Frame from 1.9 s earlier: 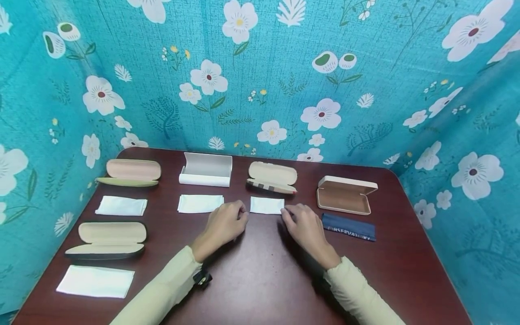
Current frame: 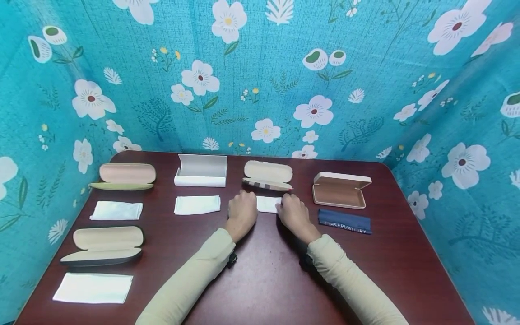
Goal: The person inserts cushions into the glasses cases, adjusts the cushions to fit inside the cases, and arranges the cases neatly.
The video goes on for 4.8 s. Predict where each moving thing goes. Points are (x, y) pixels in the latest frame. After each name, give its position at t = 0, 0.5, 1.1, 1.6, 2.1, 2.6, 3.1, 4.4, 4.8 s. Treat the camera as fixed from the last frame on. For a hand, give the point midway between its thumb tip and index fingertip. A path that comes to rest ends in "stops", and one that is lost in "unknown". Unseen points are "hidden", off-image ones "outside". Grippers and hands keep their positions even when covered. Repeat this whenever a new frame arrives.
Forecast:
small white folded cloth: (268, 204) (268, 205) (269, 205) (268, 205) (266, 208) (265, 208) (266, 205) (265, 182) (266, 180)
left hand: (254, 204) (255, 203) (256, 205) (255, 207) (252, 211) (253, 208) (254, 204) (250, 184) (250, 179)
right hand: (285, 207) (285, 207) (285, 207) (284, 207) (285, 208) (284, 208) (285, 205) (286, 181) (286, 178)

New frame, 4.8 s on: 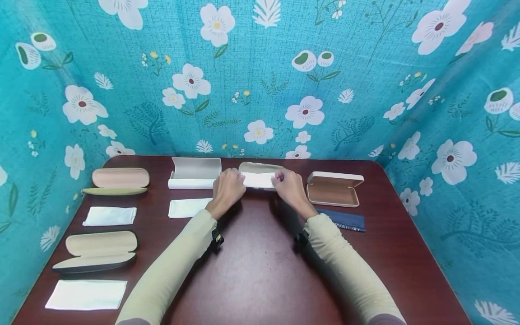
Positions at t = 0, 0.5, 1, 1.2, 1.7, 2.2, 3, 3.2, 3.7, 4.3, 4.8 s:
left hand: (243, 181) (245, 177) (246, 178) (245, 178) (245, 184) (244, 182) (243, 169) (250, 161) (264, 171) (263, 178) (262, 180)
right hand: (279, 179) (278, 177) (280, 180) (281, 182) (278, 187) (276, 187) (278, 172) (277, 167) (267, 175) (266, 179) (268, 181)

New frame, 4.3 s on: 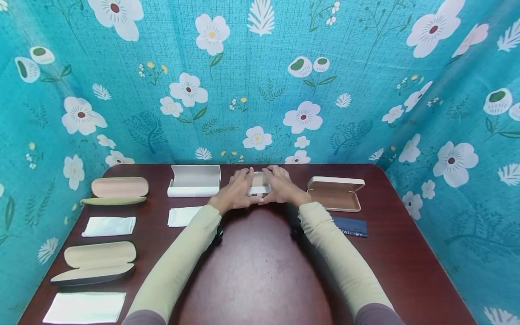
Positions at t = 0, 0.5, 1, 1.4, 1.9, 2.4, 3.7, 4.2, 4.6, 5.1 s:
plaid glasses case: (259, 184) (260, 186) (261, 189) (263, 189) stops
left hand: (262, 184) (261, 186) (263, 189) (263, 190) (264, 194) (264, 193) (261, 198) (262, 202) (256, 209) (228, 217)
right hand: (265, 185) (268, 186) (268, 189) (270, 191) (272, 193) (272, 193) (277, 198) (276, 202) (265, 208) (251, 219)

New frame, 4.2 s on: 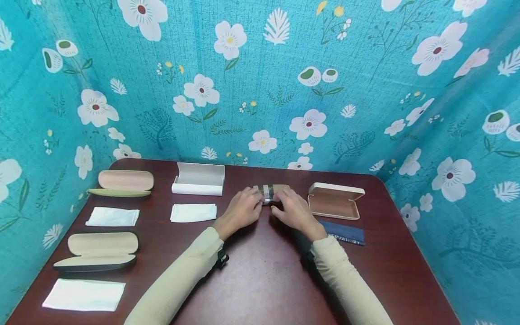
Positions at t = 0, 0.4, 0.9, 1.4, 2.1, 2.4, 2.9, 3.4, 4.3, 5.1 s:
left hand: (265, 203) (260, 210) (232, 215) (196, 208) (171, 213) (174, 213) (179, 212) stops
right hand: (278, 204) (268, 209) (253, 219) (239, 219) (226, 211) (220, 209) stops

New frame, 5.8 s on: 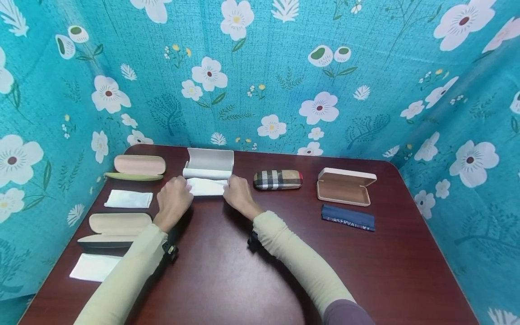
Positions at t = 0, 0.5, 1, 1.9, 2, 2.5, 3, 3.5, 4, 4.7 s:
wider white folded cloth: (207, 187) (207, 179) (208, 169) (208, 161) (208, 161) (207, 160) (207, 162) (206, 164) (207, 167) (210, 167)
left hand: (191, 189) (191, 180) (192, 171) (194, 162) (194, 161) (192, 160) (193, 161) (195, 163) (193, 166) (199, 146)
right hand: (233, 187) (233, 179) (234, 171) (233, 164) (233, 163) (230, 163) (230, 165) (229, 167) (229, 169) (223, 149)

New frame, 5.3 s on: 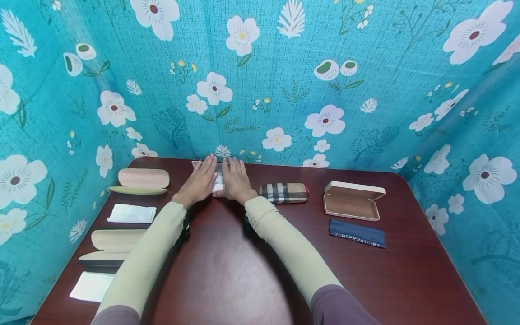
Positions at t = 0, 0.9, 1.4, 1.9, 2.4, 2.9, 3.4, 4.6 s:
left hand: (220, 166) (219, 177) (217, 181) (216, 184) (218, 188) (221, 203) (218, 221) (184, 253)
right hand: (222, 176) (223, 180) (224, 185) (223, 190) (222, 193) (225, 202) (220, 218) (190, 263)

